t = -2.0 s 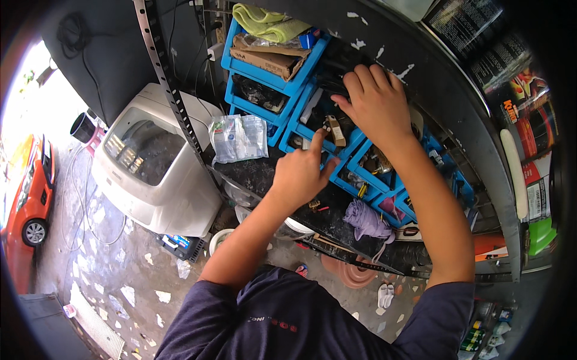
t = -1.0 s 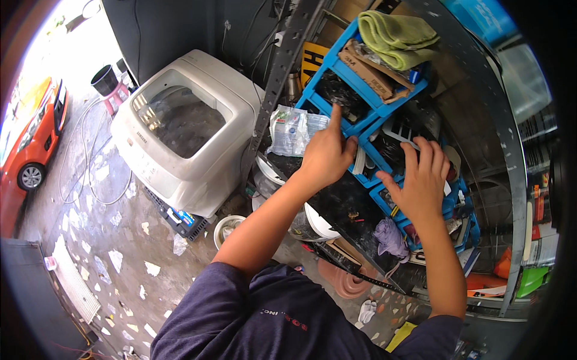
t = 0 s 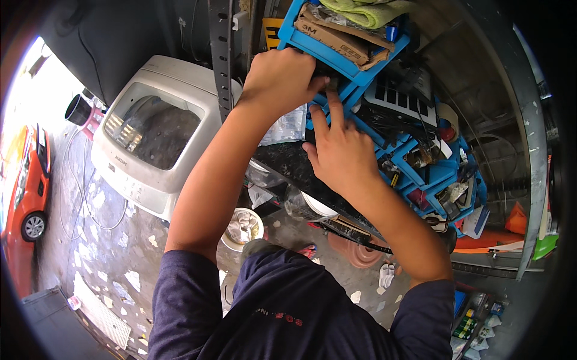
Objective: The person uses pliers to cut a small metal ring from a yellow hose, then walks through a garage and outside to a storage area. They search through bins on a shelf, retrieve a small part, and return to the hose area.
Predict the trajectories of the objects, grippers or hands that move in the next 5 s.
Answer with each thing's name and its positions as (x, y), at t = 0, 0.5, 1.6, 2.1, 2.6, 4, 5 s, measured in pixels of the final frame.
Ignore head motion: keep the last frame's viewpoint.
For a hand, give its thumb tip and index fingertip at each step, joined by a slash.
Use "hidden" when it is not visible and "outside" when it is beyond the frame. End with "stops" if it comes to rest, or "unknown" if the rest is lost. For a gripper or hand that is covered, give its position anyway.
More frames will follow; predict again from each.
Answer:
crumpled clear plastic packet: (287, 128) (287, 128) (287, 128) (287, 128) (287, 128) (262, 130) (352, 158)
small brass fitting: (351, 194) (351, 194) (351, 194) hidden hidden (135, 327) (129, 278)
small red tube piece: (359, 197) (359, 197) (359, 197) (351, 196) hidden (130, 320) (129, 272)
left hand: (324, 82)/(305, 67) (318, 87)/(304, 70) (320, 95)/(310, 82) (340, 206)/(347, 195) (247, 299)/(246, 292) (132, 327)/(139, 326) (126, 277)/(128, 280)
right hand: (312, 144)/(322, 112) (343, 122)/(342, 110) (384, 218)/(387, 208) (319, 254)/(319, 245) (250, 296)/(244, 286) (244, 145)/(269, 136) (330, 163)/(347, 158)

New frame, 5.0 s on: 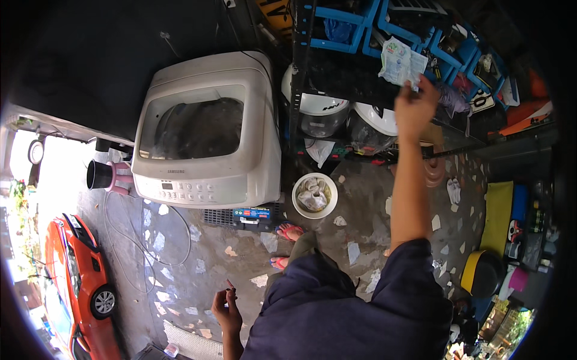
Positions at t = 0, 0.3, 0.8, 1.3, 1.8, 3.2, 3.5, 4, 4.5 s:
small brass fitting: (233, 291) (228, 289) (233, 290) (233, 289) (228, 290) (133, 340) (119, 342) (104, 346) (100, 347)
left hand: (229, 292)/(231, 294) (224, 290)/(226, 292) (230, 292)/(231, 294) (230, 290)/(231, 293) (225, 292)/(227, 292) (135, 338)/(133, 337) (120, 342)/(119, 343) (105, 345)/(106, 343) (100, 345)/(101, 344)
right hand: (384, 78)/(395, 69) (309, 42)/(328, 22) (304, 34)/(320, 15) (314, 15)/(315, 14) (308, 29)/(322, 22) (130, 338)/(133, 334) (117, 341)/(120, 337) (102, 346)/(103, 344) (98, 346)/(99, 344)

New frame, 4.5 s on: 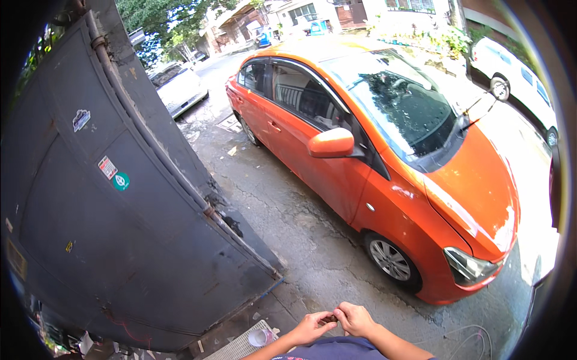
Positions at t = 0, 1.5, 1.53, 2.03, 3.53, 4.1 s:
left hand: (334, 322)/(334, 315) (225, 154)/(228, 158) (224, 153)/(227, 158) (215, 129)/(218, 131) (200, 105)/(201, 106) (183, 108)/(183, 110)
right hand: (336, 313)/(339, 314) (223, 156)/(226, 160) (223, 155)/(226, 159) (214, 124)/(216, 127) (200, 105)/(202, 107) (182, 109)/(184, 110)

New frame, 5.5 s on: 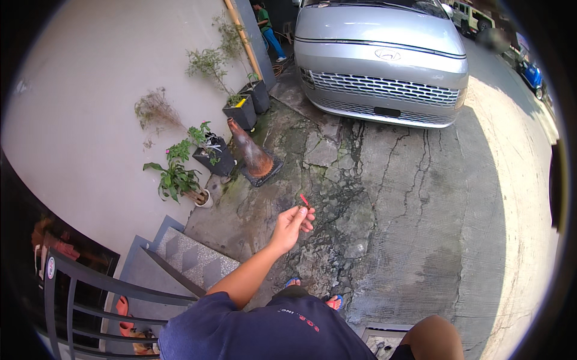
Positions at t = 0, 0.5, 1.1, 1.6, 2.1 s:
small brass fitting: (307, 208) (279, 196) (200, 207) (191, 206) (148, 183)
small red tube piece: (303, 199) (281, 189) (195, 203) (191, 203) (132, 226)
left hand: (303, 209)/(312, 212) (280, 198)/(283, 193) (199, 210)/(202, 208) (187, 203)/(194, 205) (132, 223)/(133, 226)

